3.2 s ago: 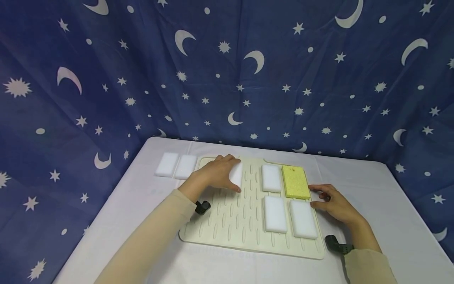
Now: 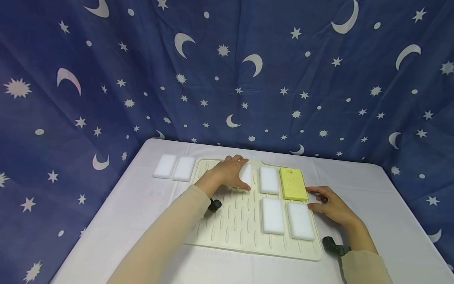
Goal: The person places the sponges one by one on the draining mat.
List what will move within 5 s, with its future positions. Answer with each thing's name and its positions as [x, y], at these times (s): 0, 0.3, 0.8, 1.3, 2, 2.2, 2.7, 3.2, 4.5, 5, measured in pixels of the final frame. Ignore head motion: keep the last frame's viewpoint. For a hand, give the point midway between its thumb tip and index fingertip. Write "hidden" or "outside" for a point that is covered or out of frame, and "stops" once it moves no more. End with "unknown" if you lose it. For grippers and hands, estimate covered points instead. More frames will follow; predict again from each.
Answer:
left hand: [248, 173] [246, 173] [239, 172] [229, 171] [213, 167] [208, 166] [199, 167] [191, 168] stops

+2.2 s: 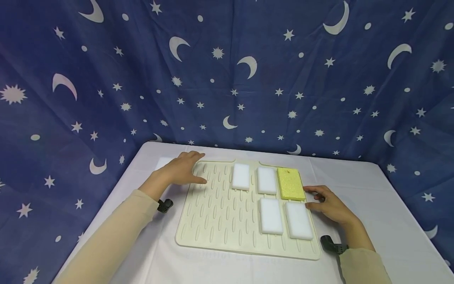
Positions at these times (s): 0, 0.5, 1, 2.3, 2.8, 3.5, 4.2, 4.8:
white sponge: [182, 169] [182, 169] [182, 169] [186, 168] [187, 169] [190, 171] [195, 175] [201, 182]
left hand: [205, 168] [197, 169] [189, 170] [189, 170] [190, 170] [194, 172] [200, 177] [206, 184]

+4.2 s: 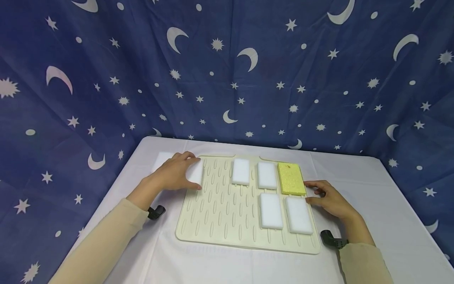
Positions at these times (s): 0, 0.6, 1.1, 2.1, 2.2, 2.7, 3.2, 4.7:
white sponge: [194, 172] [200, 179] [207, 185] [220, 194] [222, 196] [231, 201] [238, 205] [241, 207]
left hand: [200, 173] [206, 180] [213, 185] [226, 196] [228, 197] [238, 202] [244, 204] [247, 207]

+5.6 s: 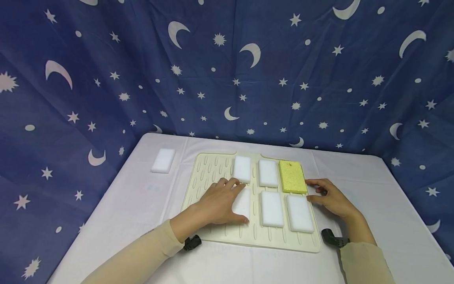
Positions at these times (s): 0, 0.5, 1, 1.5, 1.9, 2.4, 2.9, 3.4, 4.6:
left hand: [246, 202] [240, 197] [233, 192] [225, 188] [218, 184] [210, 179] [198, 174] [189, 169] [174, 163]

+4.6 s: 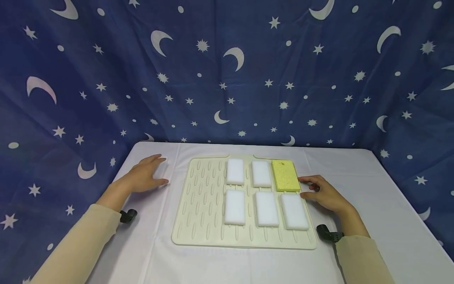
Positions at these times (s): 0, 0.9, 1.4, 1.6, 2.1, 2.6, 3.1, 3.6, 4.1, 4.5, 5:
white sponge: [159, 169] [159, 169] [157, 168] [157, 168] [159, 167] [158, 166] [160, 168] [166, 170] [173, 172] [178, 175] [183, 182]
left hand: [166, 169] [163, 169] [162, 169] [163, 169] [163, 169] [163, 168] [166, 169] [173, 170] [180, 175] [185, 177] [190, 183]

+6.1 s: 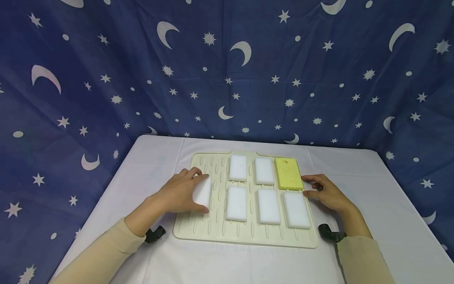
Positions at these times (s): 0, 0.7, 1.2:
white sponge: [201, 192] [210, 197] [211, 199]
left hand: [208, 193] [216, 197] [218, 200]

